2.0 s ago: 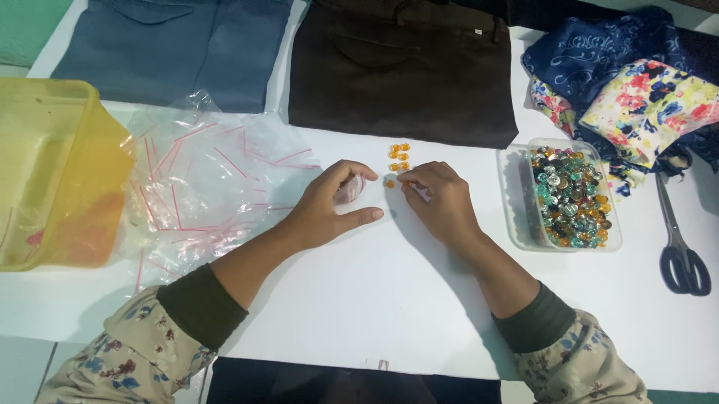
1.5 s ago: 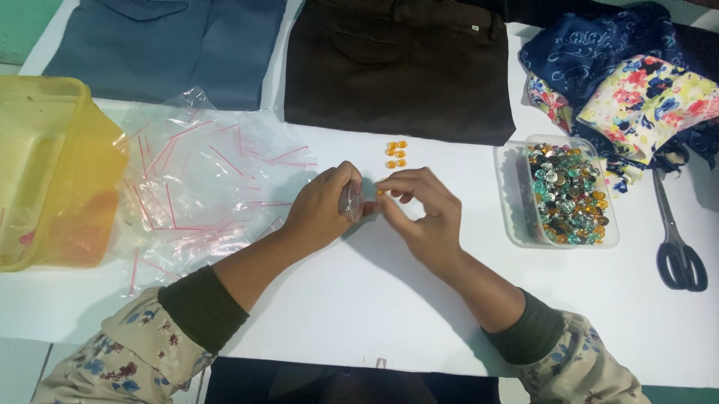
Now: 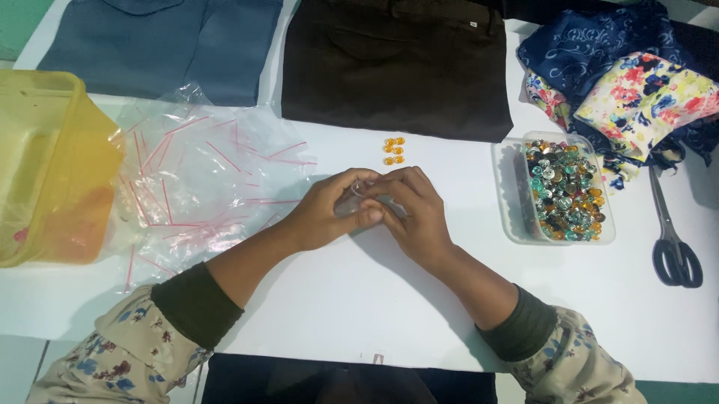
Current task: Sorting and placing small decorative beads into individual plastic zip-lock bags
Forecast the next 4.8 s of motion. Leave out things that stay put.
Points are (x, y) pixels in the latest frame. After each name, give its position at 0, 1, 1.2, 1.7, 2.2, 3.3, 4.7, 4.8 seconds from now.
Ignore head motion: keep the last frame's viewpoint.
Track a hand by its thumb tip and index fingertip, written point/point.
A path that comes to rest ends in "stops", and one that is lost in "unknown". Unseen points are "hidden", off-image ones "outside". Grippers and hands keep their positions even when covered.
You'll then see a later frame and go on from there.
small clear zip-lock bag: (355, 200) (351, 213) (351, 213) (349, 215) (346, 222) (344, 223) (336, 224) (333, 224)
left hand: (381, 217)/(379, 179) (370, 200)/(372, 179) (369, 199)/(371, 177) (367, 206)/(356, 177) (371, 210)/(349, 183) (371, 215)/(354, 191) (366, 217)/(372, 176) (367, 217)/(374, 177)
right hand: (363, 198)/(366, 194) (385, 184)/(379, 174) (388, 186)/(381, 178) (377, 188)/(374, 179) (369, 198)/(369, 190) (369, 198)/(368, 193) (371, 208)/(371, 210) (371, 212)/(373, 214)

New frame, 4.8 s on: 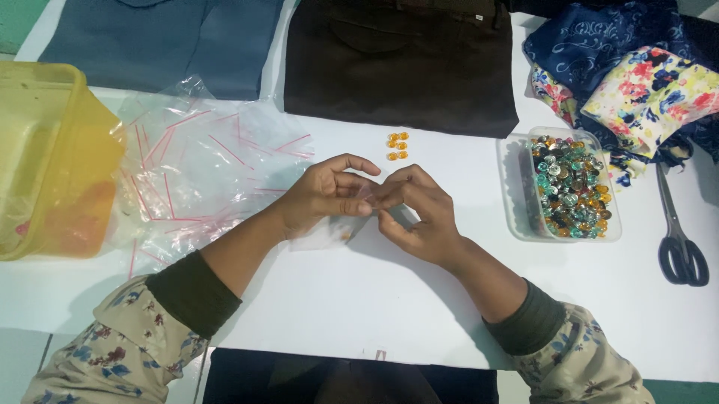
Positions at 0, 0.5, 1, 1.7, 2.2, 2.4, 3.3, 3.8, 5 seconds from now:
small clear zip-lock bag: (337, 220) (342, 220) (349, 200) (351, 189) stops
left hand: (371, 214)/(378, 173) (372, 227)/(381, 184) (371, 202)/(369, 165) (371, 190)/(362, 147) (371, 189)/(364, 145) (372, 188)/(364, 146) (373, 186)/(359, 135) (370, 185)/(357, 134) (367, 182)/(354, 134)
right hand: (375, 208)/(377, 211) (380, 219)/(382, 225) (399, 193)/(386, 182) (397, 170)/(388, 163) (382, 172)/(381, 158) (409, 151)/(409, 141) (379, 177)/(371, 168) (407, 144)/(403, 137) (402, 141)/(397, 133)

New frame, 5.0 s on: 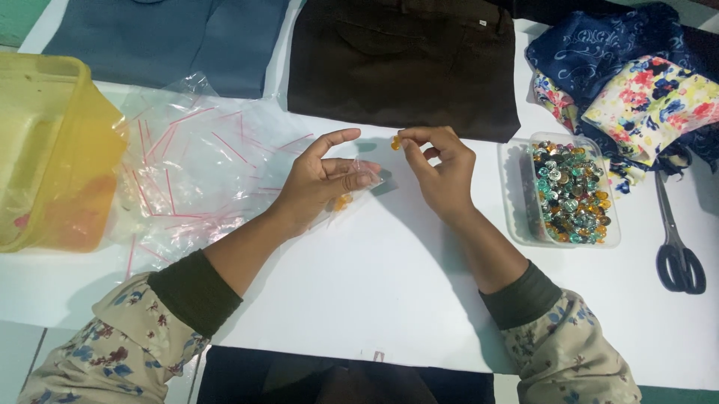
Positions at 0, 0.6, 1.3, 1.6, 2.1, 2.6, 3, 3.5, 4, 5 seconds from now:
left hand: (371, 182)/(358, 134) (371, 181)/(358, 133) (370, 180)/(358, 133) (371, 181)/(359, 133) (370, 180)/(357, 133) (366, 175)/(354, 131) (362, 167)/(348, 127) (360, 168)/(348, 127) (358, 166)/(349, 129) (339, 148)/(356, 132)
right hand: (406, 142)/(401, 134) (394, 150)/(391, 145) (368, 160)/(369, 141) (393, 130)/(389, 122) (398, 142)/(396, 131) (382, 143)/(383, 134) (362, 159)/(357, 150) (409, 138)/(405, 127) (396, 144)/(392, 135) (363, 169)/(361, 162)

